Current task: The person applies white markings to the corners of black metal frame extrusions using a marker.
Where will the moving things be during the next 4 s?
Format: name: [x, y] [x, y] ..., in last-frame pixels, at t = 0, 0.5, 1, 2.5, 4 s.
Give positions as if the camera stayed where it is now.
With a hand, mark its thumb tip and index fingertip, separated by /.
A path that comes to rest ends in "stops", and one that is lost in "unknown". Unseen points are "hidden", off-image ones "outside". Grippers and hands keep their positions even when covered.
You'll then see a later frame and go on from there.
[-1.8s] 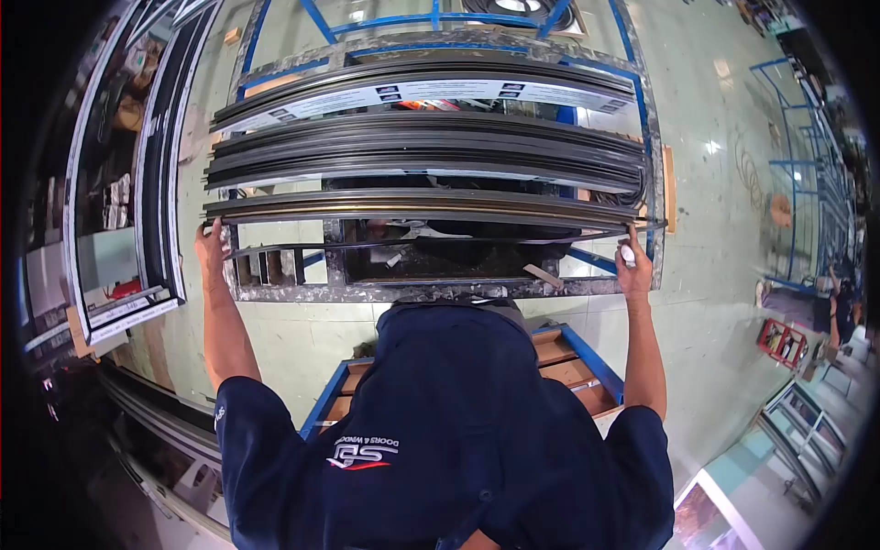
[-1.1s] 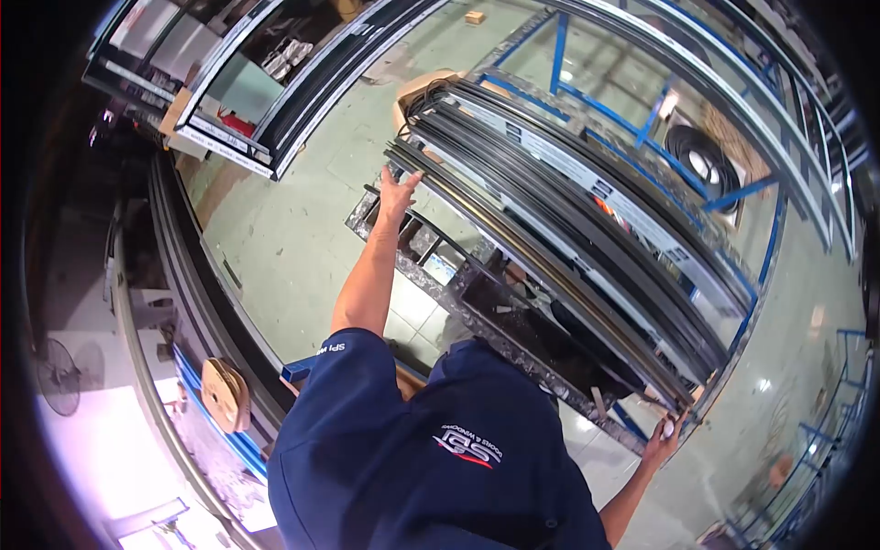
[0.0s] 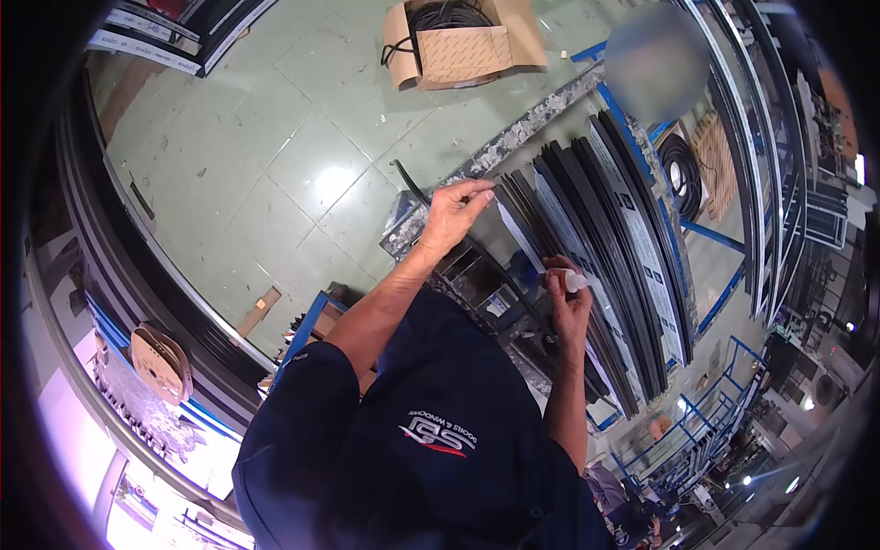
white glue bottle with orange label: [572, 282] [551, 250] [553, 243] [635, 443] [647, 408]
dark bronze metal extrusion: [554, 282] [558, 279] [554, 269] [585, 343] [585, 343]
left hand: [489, 196]/[491, 185] [493, 196]/[498, 182] [515, 173]/[516, 156] [641, 393]/[657, 388] [644, 408]/[654, 407]
right hand: [550, 276]/[555, 259] [529, 246]/[531, 230] [533, 243]/[530, 234] [639, 438]/[638, 431] [646, 409]/[644, 403]

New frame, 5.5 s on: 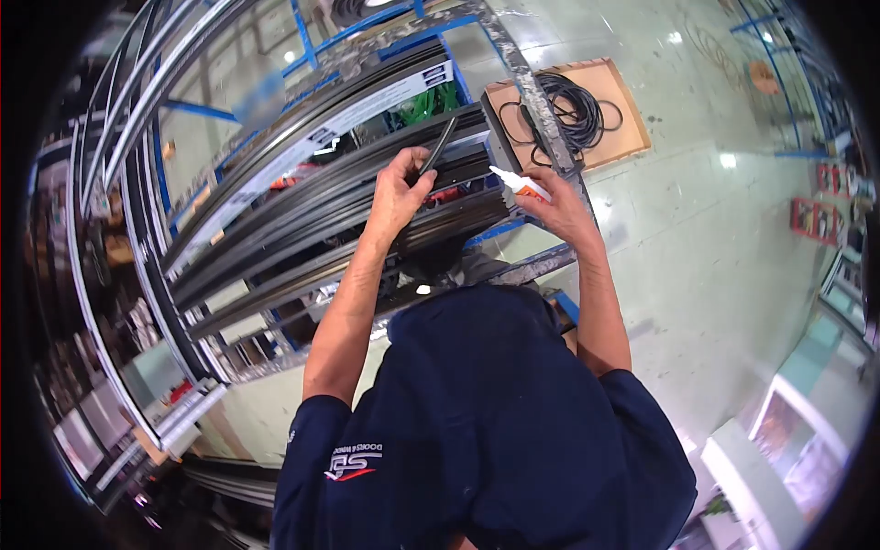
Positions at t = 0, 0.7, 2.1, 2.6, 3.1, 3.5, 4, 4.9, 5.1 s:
white glue bottle with orange label: [523, 186] [495, 182] [481, 188] [507, 184] [492, 184] [502, 178] [493, 176] [485, 169] [475, 170]
right hand: [517, 199]/[524, 180] [489, 191]/[500, 180] [476, 192]/[490, 188] [500, 187]/[512, 185] [484, 189]/[500, 187] [495, 186]/[508, 174] [499, 181]/[490, 165] [494, 173]/[482, 159] [483, 174]/[470, 162]

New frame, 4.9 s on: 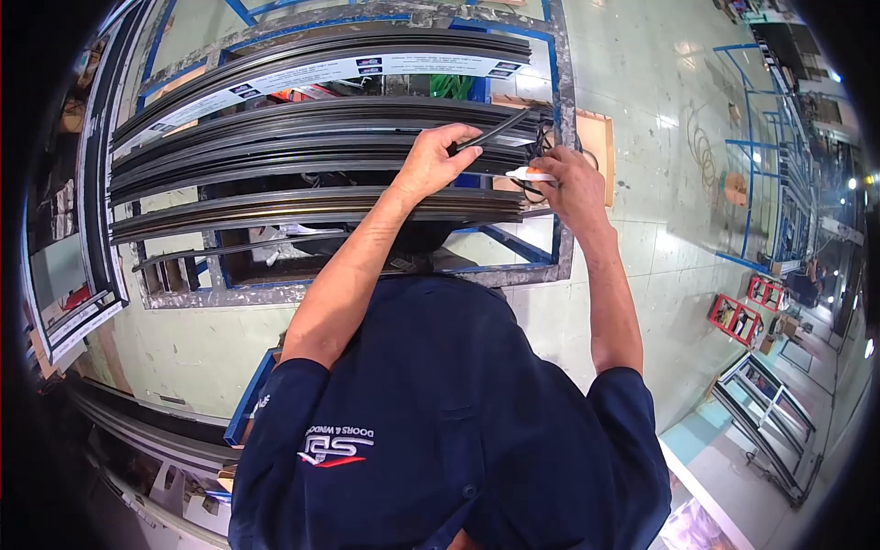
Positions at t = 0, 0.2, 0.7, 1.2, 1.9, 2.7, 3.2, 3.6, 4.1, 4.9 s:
white glue bottle with orange label: [533, 175] [524, 171] [534, 151] [529, 144] [539, 134] [540, 134] [528, 141] [520, 138] [523, 132] [528, 132]
black rubber gasket strip: [484, 136] [484, 136] [483, 127] [484, 127] [487, 127] [489, 127] [475, 121] stops
left hand: [480, 148]/[483, 133] [479, 150]/[480, 137] [476, 138]/[481, 135] [476, 138]/[479, 136] [477, 139]/[479, 137] [475, 140]/[481, 138] [463, 122]/[473, 136] stops
right hand: [540, 182]/[535, 165] [530, 178]/[524, 162] [527, 160]/[538, 143] [520, 154]/[533, 133] [533, 144]/[541, 125] [538, 144]/[548, 121] [523, 152]/[534, 132] [517, 149]/[527, 128] [520, 143]/[528, 124] [528, 143]/[537, 123]

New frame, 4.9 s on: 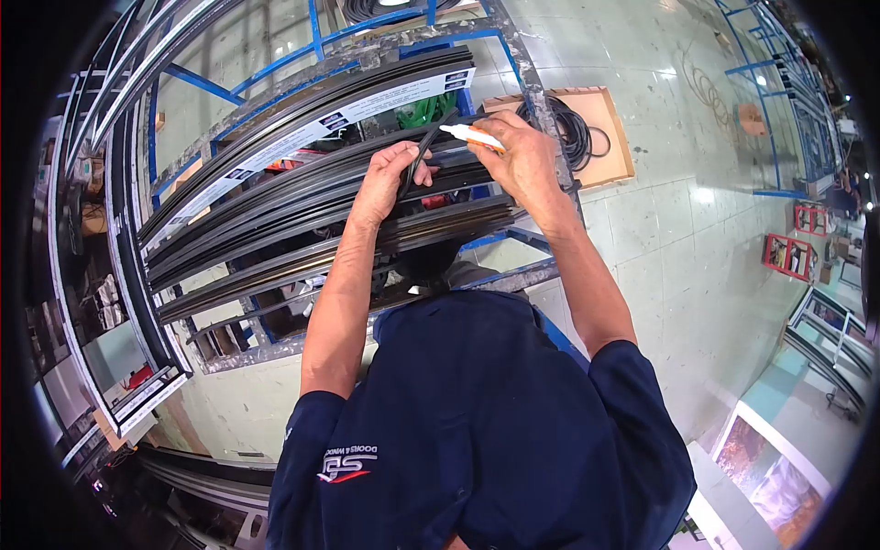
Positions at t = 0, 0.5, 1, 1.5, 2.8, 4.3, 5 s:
white glue bottle with orange label: [474, 137] [490, 131] [560, 172] [524, 164] [517, 166] [519, 168] [541, 182]
black rubber gasket strip: [426, 142] [432, 138] [463, 180] [464, 176] [459, 177] [459, 174] [473, 181]
left hand: [415, 147]/[430, 157] [418, 150]/[432, 159] [454, 198]/[465, 184] [451, 198]/[470, 187] [379, 223]/[383, 198] [355, 237]/[346, 210] [470, 228]/[483, 193]
right hand: [477, 147]/[480, 125] [486, 142]/[493, 119] [557, 164]/[554, 153] [502, 171]/[505, 173] [499, 174]/[505, 172] [498, 173]/[506, 177] [521, 181]/[514, 173]

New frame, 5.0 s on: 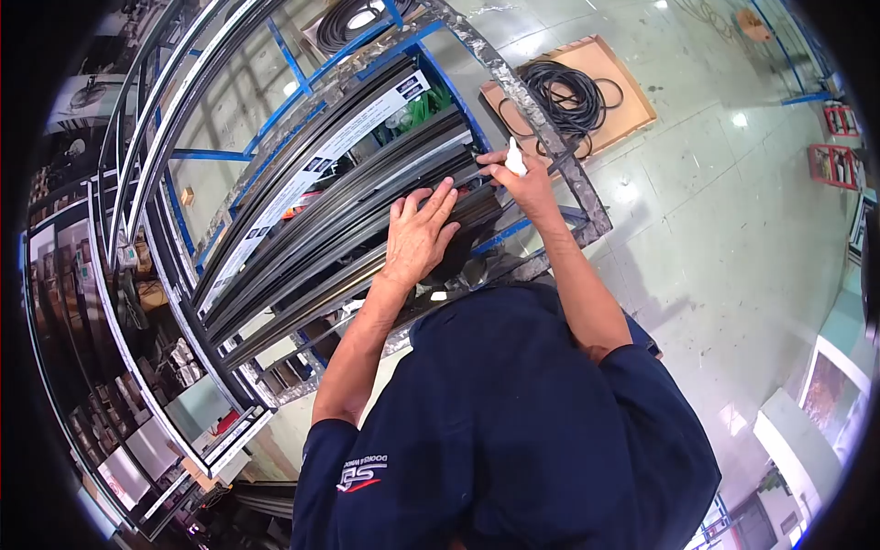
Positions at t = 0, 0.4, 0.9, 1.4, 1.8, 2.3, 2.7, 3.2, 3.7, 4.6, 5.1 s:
white glue bottle with orange label: [516, 161] [514, 164] [511, 171] [513, 179] [494, 181] [502, 177] [504, 167] [503, 173] stops
black rubber gasket strip: hidden hidden hidden hidden hidden hidden hidden hidden [443, 161] [403, 183] [395, 180]
left hand: [455, 229]/[455, 191] [457, 232]/[455, 195] [458, 231]/[458, 193] [458, 230]/[457, 191] [459, 232]/[457, 190] [463, 223]/[458, 176] [452, 213]/[453, 172] [437, 204]/[436, 176] [452, 158]/[464, 151] [416, 195]/[413, 174] [413, 185]/[399, 167]
right hand: [493, 166]/[485, 161] [492, 172]/[486, 164] [491, 177]/[485, 171] [493, 178]/[486, 167] [488, 185]/[477, 168] [492, 184]/[474, 171] [495, 175]/[474, 168] [496, 182]/[474, 171] stops

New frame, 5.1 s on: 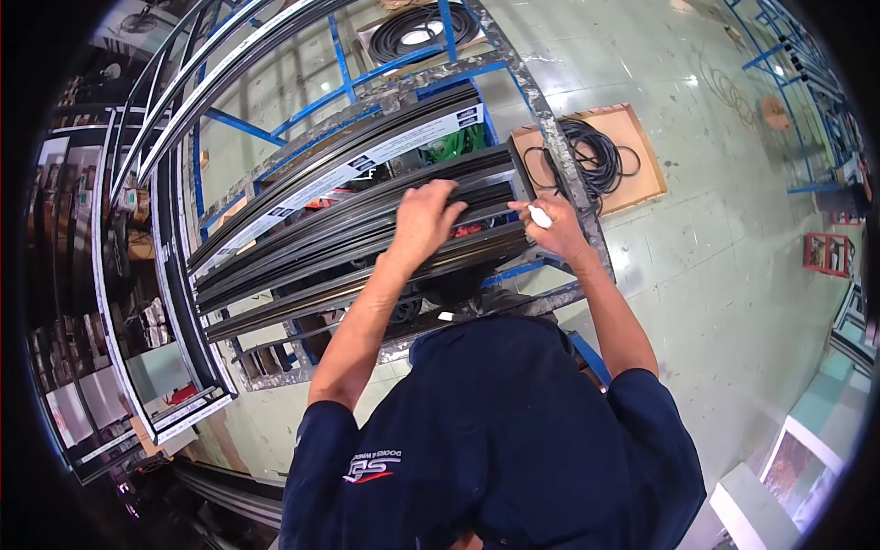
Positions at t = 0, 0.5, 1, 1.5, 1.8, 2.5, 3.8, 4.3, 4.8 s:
white glue bottle with orange label: [539, 216] [540, 216] [542, 214] [519, 171] [519, 190] [509, 189] [512, 191] [510, 184] [493, 179]
black rubber gasket strip: [447, 197] [272, 174] [418, 192] [411, 197] stops
left hand: [462, 206]/[453, 186] [263, 159]/[272, 142] [421, 197]/[423, 184] [412, 202]/[415, 189] [410, 195]/[413, 186] stops
right hand: [531, 224]/[513, 208] [531, 223]/[518, 212] [526, 215]/[522, 209] [512, 185]/[517, 173] [512, 200]/[521, 190] [501, 193]/[512, 186] [503, 187]/[518, 189] [504, 183]/[518, 180] [485, 175]/[500, 173]

